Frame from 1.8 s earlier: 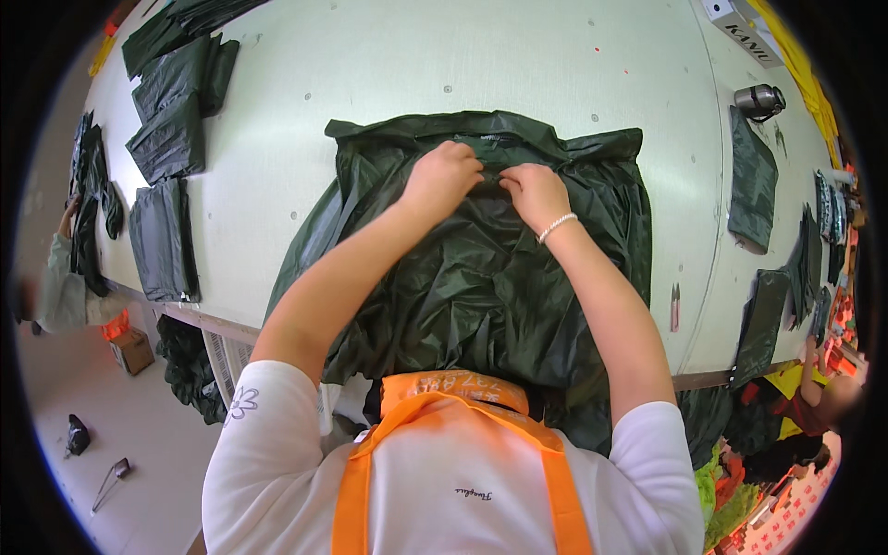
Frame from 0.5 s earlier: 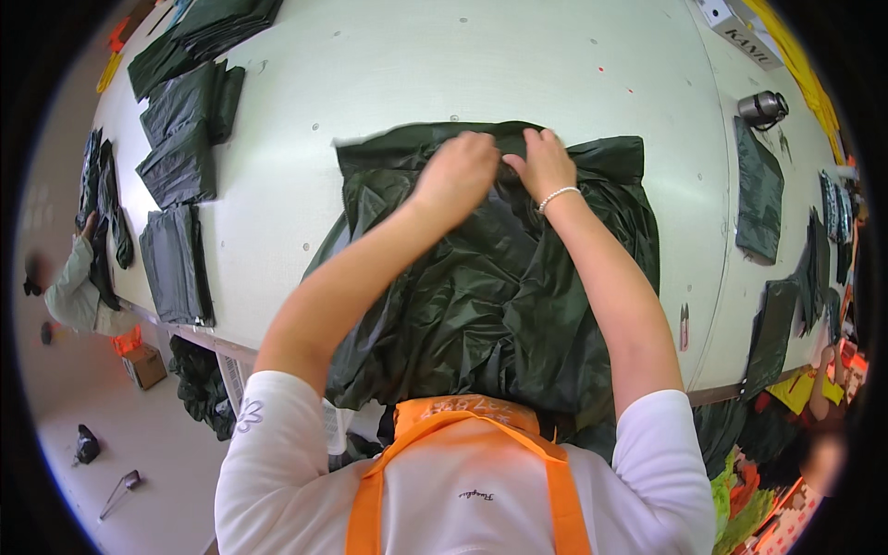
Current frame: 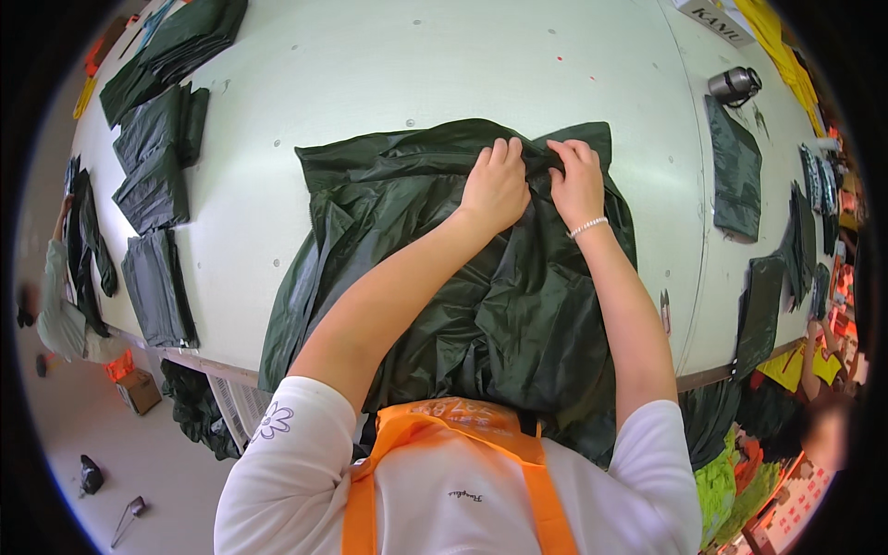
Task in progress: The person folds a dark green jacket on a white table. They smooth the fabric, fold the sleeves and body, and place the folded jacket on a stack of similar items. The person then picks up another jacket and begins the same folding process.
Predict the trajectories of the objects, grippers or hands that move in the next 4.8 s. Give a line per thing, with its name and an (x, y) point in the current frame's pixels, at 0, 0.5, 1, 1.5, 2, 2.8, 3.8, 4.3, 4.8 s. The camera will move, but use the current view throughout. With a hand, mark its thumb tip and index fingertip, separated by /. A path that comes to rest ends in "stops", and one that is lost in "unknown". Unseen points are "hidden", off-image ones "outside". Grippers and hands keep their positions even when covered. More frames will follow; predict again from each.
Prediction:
dark green jacket: (465, 277) (471, 275) (476, 281) (466, 275) (430, 337) (392, 368) (403, 362) stops
small thread snips: (665, 311) (665, 311) (665, 311) (667, 313) (481, 275) (298, 340) (334, 356) (354, 324) (360, 319)
left hand: (524, 187)/(521, 159) (539, 162)/(527, 164) (387, 162)/(381, 164) (341, 211)/(336, 205) (321, 245)/(326, 229) (313, 261)/(324, 243) (328, 270)/(305, 231) (341, 283)/(338, 266) (353, 286)/(350, 273)
right hand: (550, 167)/(547, 152) (547, 163)/(548, 162) (569, 160)/(576, 159) (663, 311)/(672, 306) (526, 247)/(528, 229) (343, 293)/(350, 264) (382, 292)/(404, 269) (372, 279)/(383, 274) (373, 279)/(384, 272)

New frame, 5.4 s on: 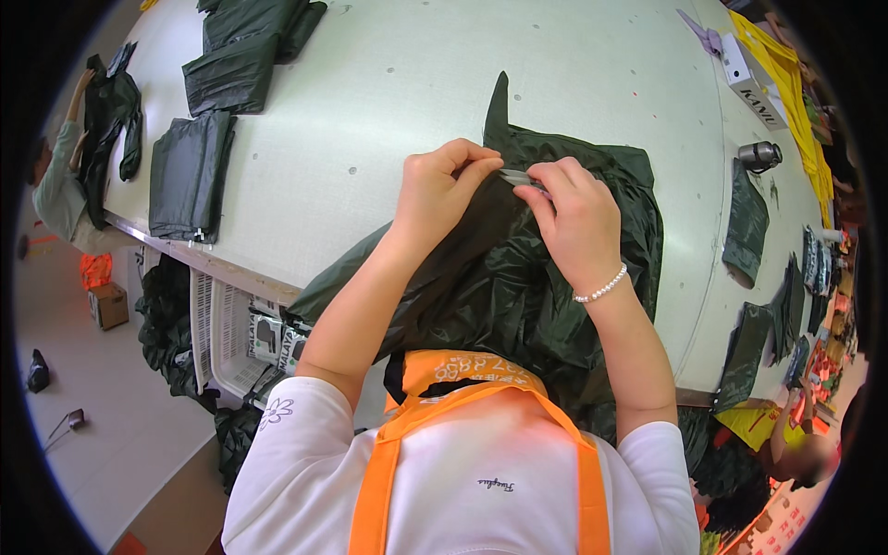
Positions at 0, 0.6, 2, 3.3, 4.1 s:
dark green jacket: (502, 264) (504, 264) (495, 266) (497, 269) (552, 243)
small thread snips: (527, 182) (534, 144) (507, 156) (528, 167) (652, 197)
left hand: (489, 162)/(490, 159) (483, 163)/(475, 166) (473, 161)/(481, 150) (489, 167)/(484, 164) (624, 182)/(628, 156)
right hand: (522, 191)/(538, 182) (512, 159)/(517, 137) (497, 166)/(512, 148) (517, 175)/(533, 160) (640, 206)/(645, 201)

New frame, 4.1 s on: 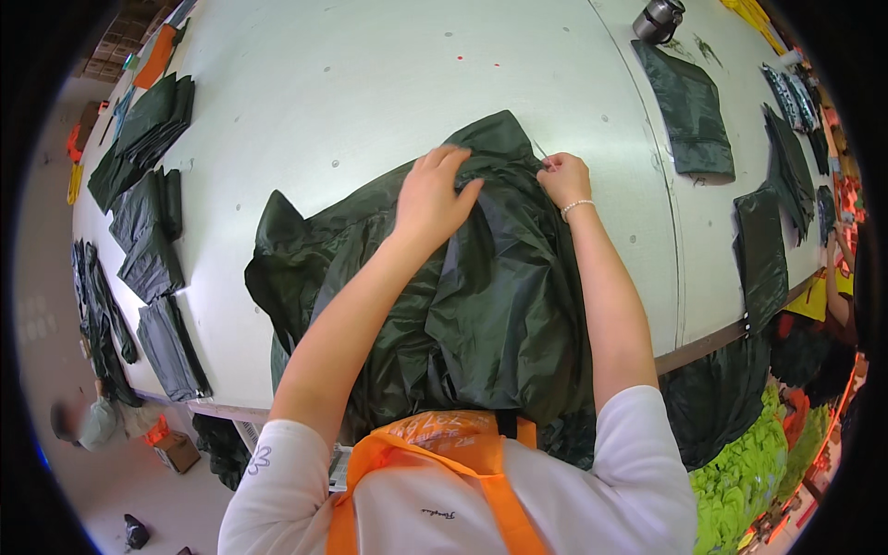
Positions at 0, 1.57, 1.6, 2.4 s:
dark green jacket: (444, 284) (449, 453) (448, 484) outside
small thread snips: (544, 158) (683, 271) stops
left hand: (474, 182)/(462, 149) (508, 461)/(529, 456) (509, 507)/(529, 506) outside
right hand: (541, 173)/(547, 163) (578, 326)/(592, 286) (556, 342)/(574, 291) (660, 529)/(666, 520)

